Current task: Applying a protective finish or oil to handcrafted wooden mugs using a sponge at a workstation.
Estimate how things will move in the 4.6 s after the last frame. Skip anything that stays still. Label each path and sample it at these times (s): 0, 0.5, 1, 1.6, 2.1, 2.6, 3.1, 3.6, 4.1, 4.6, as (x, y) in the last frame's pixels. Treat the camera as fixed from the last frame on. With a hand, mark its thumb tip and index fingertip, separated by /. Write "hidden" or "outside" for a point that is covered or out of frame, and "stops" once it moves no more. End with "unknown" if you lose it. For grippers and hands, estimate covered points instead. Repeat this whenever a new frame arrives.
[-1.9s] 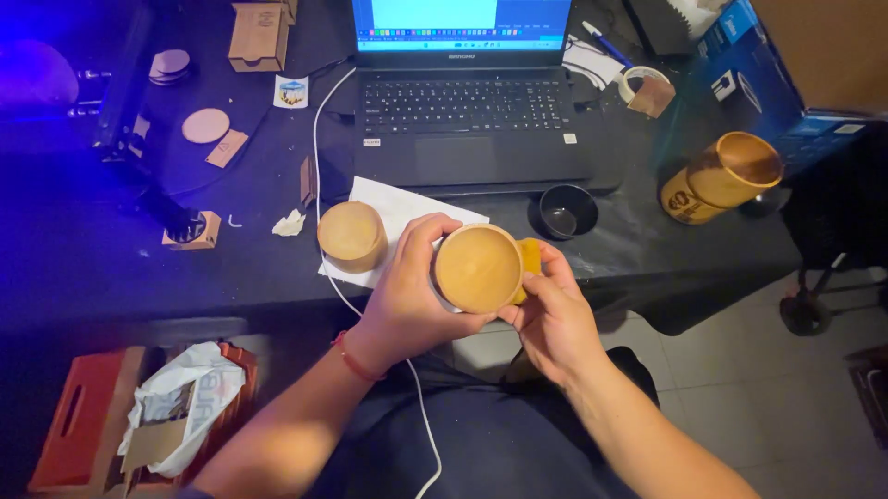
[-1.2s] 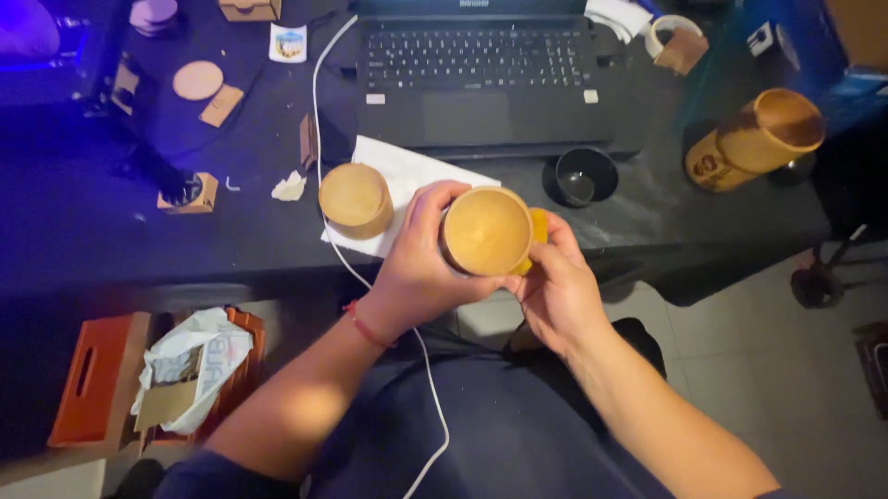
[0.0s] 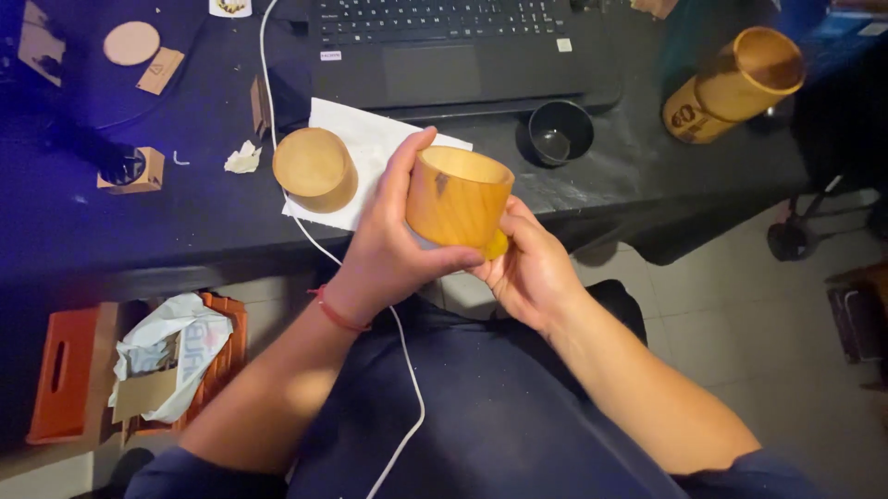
wooden mug with engraved bearded face: (458, 200) (447, 183) (465, 182) (425, 174) (433, 185) (441, 196) (438, 205) (418, 187) (428, 187) (441, 182)
yellow and pink sponge: (495, 244) (518, 224) (579, 193) (615, 95) (630, 108) (642, 118) (648, 125) (578, 117) (549, 133) (612, 84)
left hand: (480, 260)/(428, 136) (418, 210)/(428, 144) (414, 180)/(472, 171) (380, 186)/(422, 153) (387, 187)/(429, 164) (390, 198)/(438, 171) (386, 209)/(431, 182) (381, 182)/(416, 168) (383, 179)/(428, 163) (391, 164)/(442, 140)
right hand: (492, 216)/(483, 196) (531, 224)/(536, 198) (612, 201)/(592, 172) (637, 88)/(644, 80) (648, 120)/(632, 91) (681, 125)/(626, 123) (669, 146)/(688, 97) (594, 131)/(584, 96) (570, 131)/(550, 115) (633, 87)/(630, 62)

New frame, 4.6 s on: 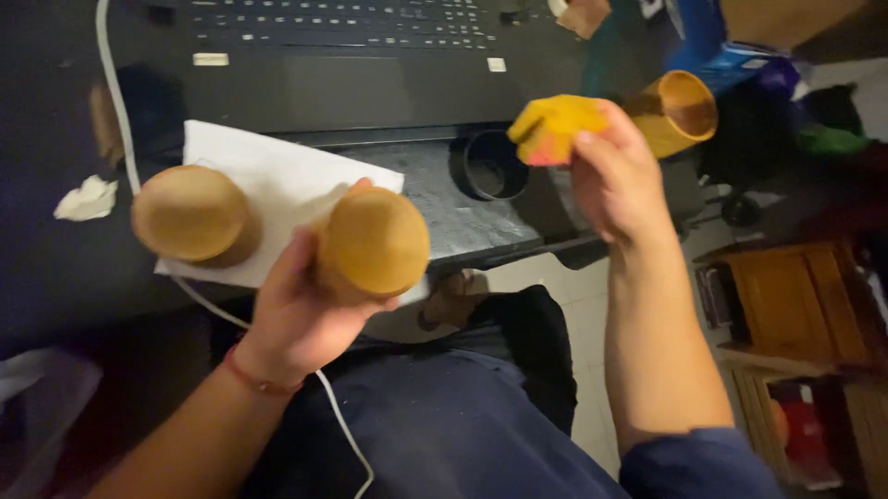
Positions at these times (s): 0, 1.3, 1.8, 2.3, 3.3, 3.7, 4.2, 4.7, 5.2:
wooden mug with engraved bearded face: (372, 245) (391, 280) (379, 289) (362, 238) (451, 182) (448, 179) (458, 186) (459, 182) (438, 177)
yellow and pink sponge: (555, 129) hidden (489, 278) (507, 228) (545, 176) (515, 159) (484, 151) (510, 148) (549, 143)
left hand: (307, 231)/(369, 189) (375, 286)/(407, 206) (336, 316)/(383, 204) (341, 273)/(347, 167) (422, 145)/(460, 156) (422, 142)/(458, 152) (436, 157)/(468, 150) (433, 148)/(468, 149) (395, 143)/(447, 149)
right hand: (578, 138)/(572, 106) (433, 294)/(436, 298) (512, 281)/(498, 255) (520, 227)/(501, 221) (554, 181)/(553, 160) (525, 170)/(522, 133) (491, 162)/(485, 159) (506, 170)/(495, 187) (544, 164)/(567, 135)

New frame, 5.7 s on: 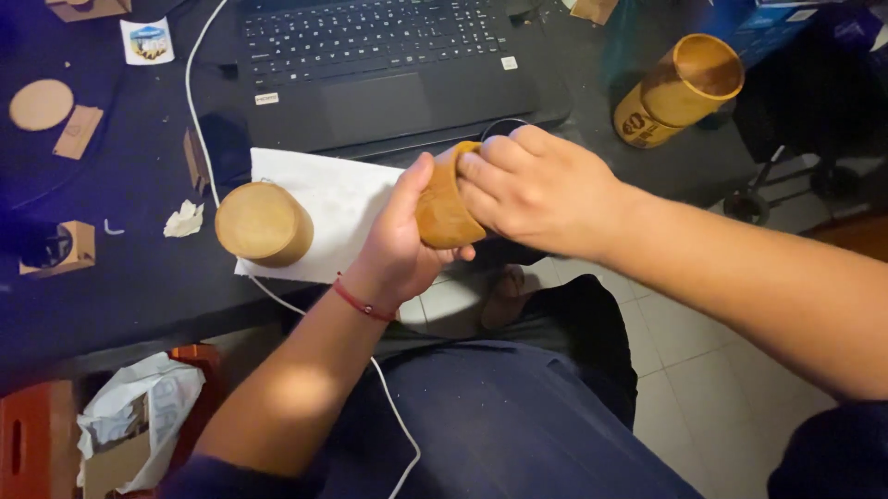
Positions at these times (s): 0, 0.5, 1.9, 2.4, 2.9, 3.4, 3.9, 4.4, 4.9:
wooden mug with engraved bearded face: (450, 198) (443, 209) (457, 239) (471, 259) (464, 275) (458, 273) (455, 263) (451, 287) (443, 302)
yellow and pink sponge: (543, 155) (529, 193) (556, 228) (538, 241) (523, 291) (502, 276) (481, 262) (455, 330) (457, 337)
left hand: (426, 156)/(478, 156) (401, 187)/(434, 161) (430, 267)/(452, 172) (478, 324)/(460, 235) (472, 342)/(458, 254) (424, 272)/(476, 230) (419, 224)/(472, 212) (413, 286)/(470, 239) (411, 315)/(455, 237)
right hand: (470, 184)/(479, 184) (550, 201)/(536, 184) (556, 249)/(579, 232) (521, 252)/(540, 250) (522, 310)/(480, 276) (489, 352)/(451, 313) (525, 294)/(492, 255) (475, 347)/(449, 340) (452, 343)/(441, 337)

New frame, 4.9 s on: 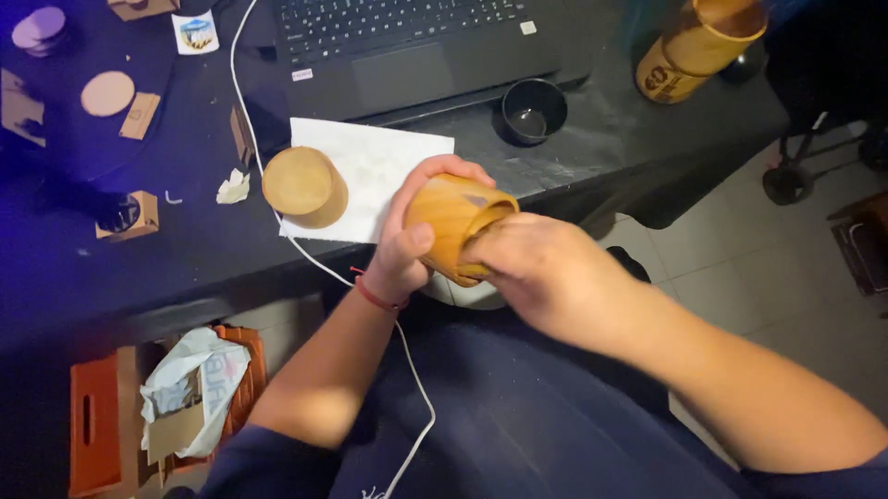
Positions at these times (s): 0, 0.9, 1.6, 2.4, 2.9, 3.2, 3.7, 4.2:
wooden mug with engraved bearded face: (461, 227) (444, 222) (461, 231) (467, 245) (450, 238) (428, 226) (432, 234) (438, 221)
yellow and pink sponge: (475, 263) (521, 224) (523, 239) (526, 258) (500, 234) (483, 219) (490, 287) (485, 264)
left hand: (431, 232)/(470, 173) (415, 213)/(446, 174) (452, 234)/(463, 180) (485, 310)/(458, 223) (423, 239)/(452, 184) (393, 210)/(438, 174) (408, 250)/(437, 180) (414, 208)/(432, 164)
right hand: (471, 269)/(461, 265) (525, 239)/(535, 199) (478, 261)/(484, 264) (515, 268)/(485, 227) (491, 290)/(467, 279) (548, 230)/(495, 219) (492, 300)/(465, 282) (478, 265)/(460, 257)

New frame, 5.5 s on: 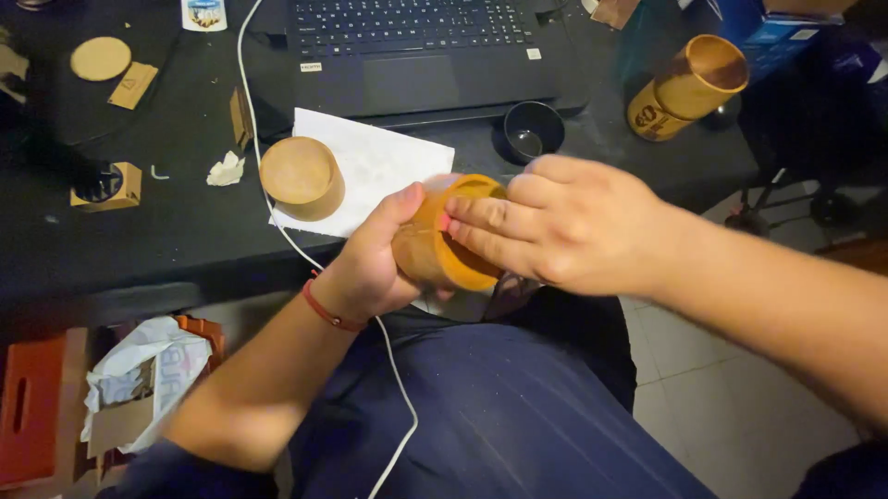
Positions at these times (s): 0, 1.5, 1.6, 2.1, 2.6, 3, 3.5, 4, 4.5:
wooden mug with engraved bearded face: (447, 236) (429, 235) (439, 233) (436, 239) (449, 238) (445, 235) (435, 229) (455, 248) (452, 252)
yellow and pink sponge: (452, 218) (531, 250) (467, 244) (450, 268) (464, 245) (476, 226) (531, 249) (502, 306) (537, 211)
left hand: (417, 183)/(477, 190) (370, 210)/(446, 177) (392, 206)/(460, 179) (409, 233)/(461, 186) (423, 231)/(469, 182) (408, 217)/(463, 183) (404, 249)/(432, 165) (434, 281)/(460, 195) (440, 302)/(437, 194)
right hand: (486, 235)/(450, 226) (547, 261)/(548, 278) (507, 279)/(472, 275) (472, 287)/(435, 284) (481, 286)/(476, 312) (515, 267)/(485, 239) (541, 255)/(525, 221) (502, 295)/(477, 296) (539, 226)/(551, 197)

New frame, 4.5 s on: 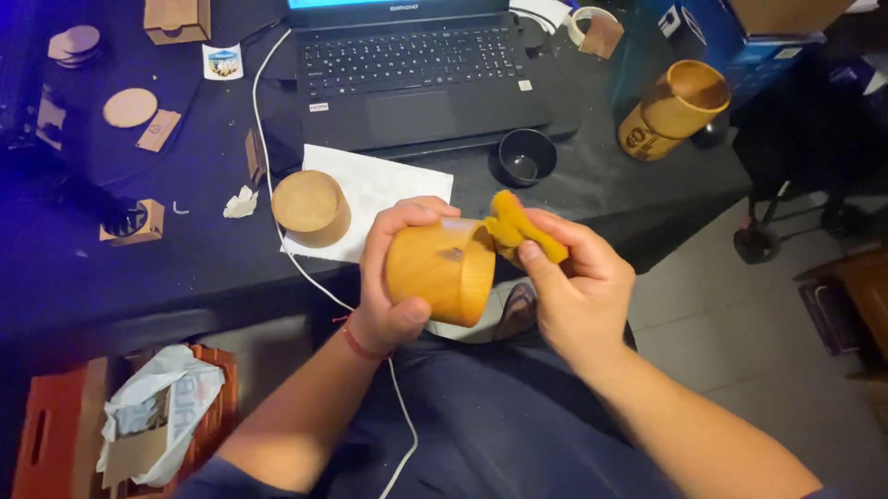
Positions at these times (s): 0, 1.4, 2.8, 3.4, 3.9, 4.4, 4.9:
wooden mug with engraved bearded face: (440, 270) (473, 261) (479, 240) (484, 250) (469, 238) (490, 267) (499, 253)
yellow and pink sponge: (522, 230) (498, 207) (520, 204) (523, 220) (457, 266) (486, 234) (518, 198)
left hand: (429, 316)/(425, 217) (482, 296)/(446, 232) (481, 270)/(465, 196) (495, 291)/(469, 217) (470, 248)/(475, 224) (507, 286)/(464, 239) (512, 269)/(473, 195)
right hand: (524, 243)/(535, 216) (508, 234)/(495, 202) (526, 218)/(509, 189) (472, 293)/(519, 196) (438, 323)/(465, 239) (490, 334)/(493, 196) (548, 273)/(505, 186)

